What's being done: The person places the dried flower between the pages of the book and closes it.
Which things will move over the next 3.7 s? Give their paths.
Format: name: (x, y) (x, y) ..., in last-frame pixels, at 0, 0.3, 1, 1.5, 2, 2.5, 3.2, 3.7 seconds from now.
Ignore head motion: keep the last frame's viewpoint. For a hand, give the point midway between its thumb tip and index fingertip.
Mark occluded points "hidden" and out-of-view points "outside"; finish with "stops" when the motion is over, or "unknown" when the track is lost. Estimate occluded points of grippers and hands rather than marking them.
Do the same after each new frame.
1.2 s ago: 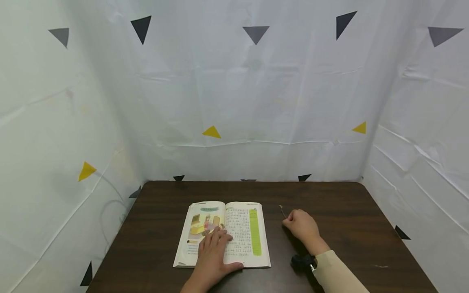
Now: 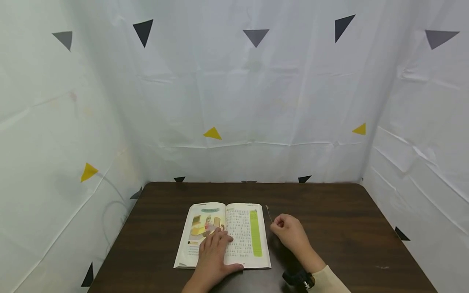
thin dried flower sprig: (269, 214) (256, 216) (237, 223) (231, 225) (226, 226) stops
left hand: (240, 248) (240, 248) (239, 248) (238, 245) (237, 244) (215, 236) (196, 243) (201, 231)
right hand: (275, 223) (263, 226) (241, 232) (236, 235) (231, 235) (226, 234) stops

